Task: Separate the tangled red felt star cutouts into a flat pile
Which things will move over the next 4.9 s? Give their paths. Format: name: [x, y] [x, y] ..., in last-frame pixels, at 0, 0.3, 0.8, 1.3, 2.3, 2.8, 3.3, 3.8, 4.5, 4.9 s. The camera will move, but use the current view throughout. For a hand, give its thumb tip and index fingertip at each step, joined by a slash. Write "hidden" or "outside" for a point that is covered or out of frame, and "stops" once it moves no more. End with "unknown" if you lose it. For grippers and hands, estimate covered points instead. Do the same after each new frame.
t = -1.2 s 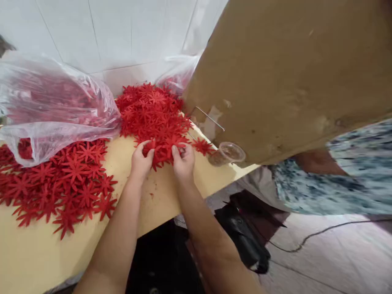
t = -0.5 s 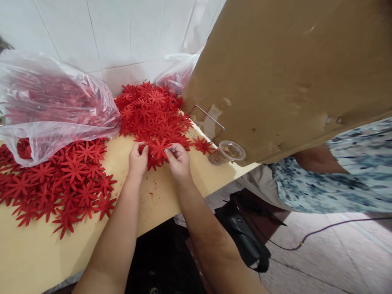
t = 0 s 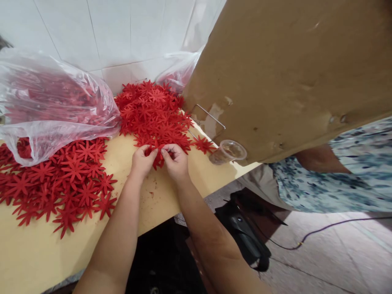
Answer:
left hand: [158, 150]/[156, 150] [152, 148]/[151, 144] [157, 147]/[153, 156] [162, 150]/[159, 146] [162, 152]/[159, 146] [151, 144]/[149, 147] [157, 143]/[156, 144] [160, 149]/[157, 148] [157, 143]/[160, 140] [158, 149]/[157, 145]
right hand: [161, 150]/[162, 149] [167, 147]/[168, 147] [160, 150]/[160, 146] [177, 143]/[179, 146] [173, 145]/[175, 149] [187, 142]/[185, 146] [172, 144]/[176, 148] [184, 140]/[183, 142] [164, 150]/[161, 146] [175, 134]/[177, 133]

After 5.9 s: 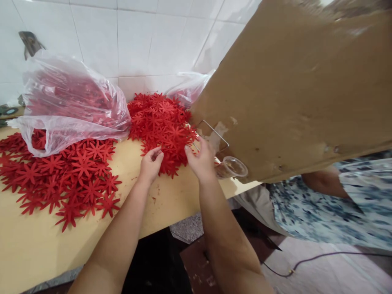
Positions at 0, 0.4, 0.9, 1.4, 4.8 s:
left hand: [164, 154]/[163, 149] [159, 153]/[161, 149] [160, 158]/[164, 153] [133, 192]/[135, 179] unknown

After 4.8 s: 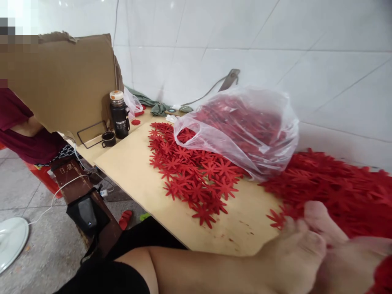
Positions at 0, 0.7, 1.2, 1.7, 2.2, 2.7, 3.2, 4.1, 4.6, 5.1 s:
thick bunch of red felt stars: hidden hidden hidden [294, 233] [301, 231] [299, 239] [306, 246] [300, 245] [297, 245] [289, 230]

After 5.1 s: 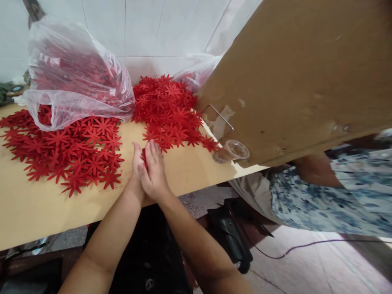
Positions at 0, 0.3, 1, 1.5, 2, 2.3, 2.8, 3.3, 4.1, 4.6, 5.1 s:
thick bunch of red felt stars: [144, 156] [148, 151] [159, 153] [159, 147] [163, 149] [163, 150] [162, 149] [160, 151] stops
thin bunch of red felt stars: hidden hidden hidden hidden hidden hidden hidden hidden [183, 150] [187, 140] [202, 122]
left hand: [140, 145]/[153, 138] [144, 144]/[159, 141] [162, 150]/[163, 148] [160, 149]/[154, 147] [164, 151]/[158, 149] [163, 151]/[158, 150] [158, 149]/[158, 150] [162, 149]/[156, 148] [155, 149]/[155, 150] [157, 150]/[157, 150] [158, 150]/[158, 150]
right hand: [140, 164]/[145, 143] [152, 150]/[149, 137] [163, 142]/[164, 144] [206, 140]/[205, 137] [219, 150]/[225, 156] [193, 149]/[190, 156] [162, 157]/[161, 154] [157, 162]/[155, 154] [181, 147]/[180, 160] [178, 146]/[182, 145] [192, 121]/[195, 131]

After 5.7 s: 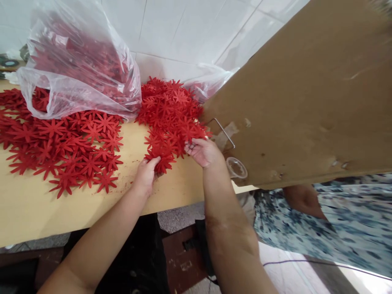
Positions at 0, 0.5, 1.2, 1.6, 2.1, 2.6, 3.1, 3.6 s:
thin bunch of red felt stars: [198, 135] [196, 134] [202, 128] [209, 124] [204, 128] [201, 127] [206, 123] [207, 118]
right hand: [190, 138]/[194, 137] [192, 127]/[194, 137] [194, 133]/[196, 134] [202, 128]/[201, 132] [200, 125]/[200, 130] [192, 130]/[198, 130] [199, 123]/[204, 130] [200, 122]/[205, 122]

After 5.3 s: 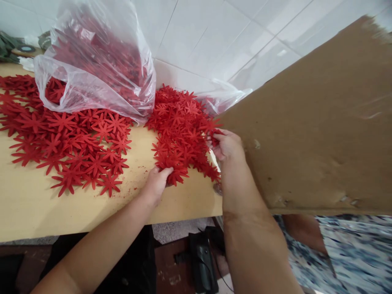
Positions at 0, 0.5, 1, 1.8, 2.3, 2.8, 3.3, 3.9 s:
left hand: [174, 168]/[175, 166] [175, 169]/[176, 166] [175, 168]/[175, 166] [176, 168]/[177, 165] [176, 167]/[177, 165] [181, 170]/[178, 166] [174, 160]/[179, 163] [180, 169]/[178, 163]
right hand: [210, 136]/[213, 131] [210, 134]/[214, 129] [218, 125]/[213, 133] [209, 130]/[211, 129] [211, 129]/[211, 127] [205, 134]/[206, 127] [177, 171]/[176, 162] [190, 164]/[196, 155]

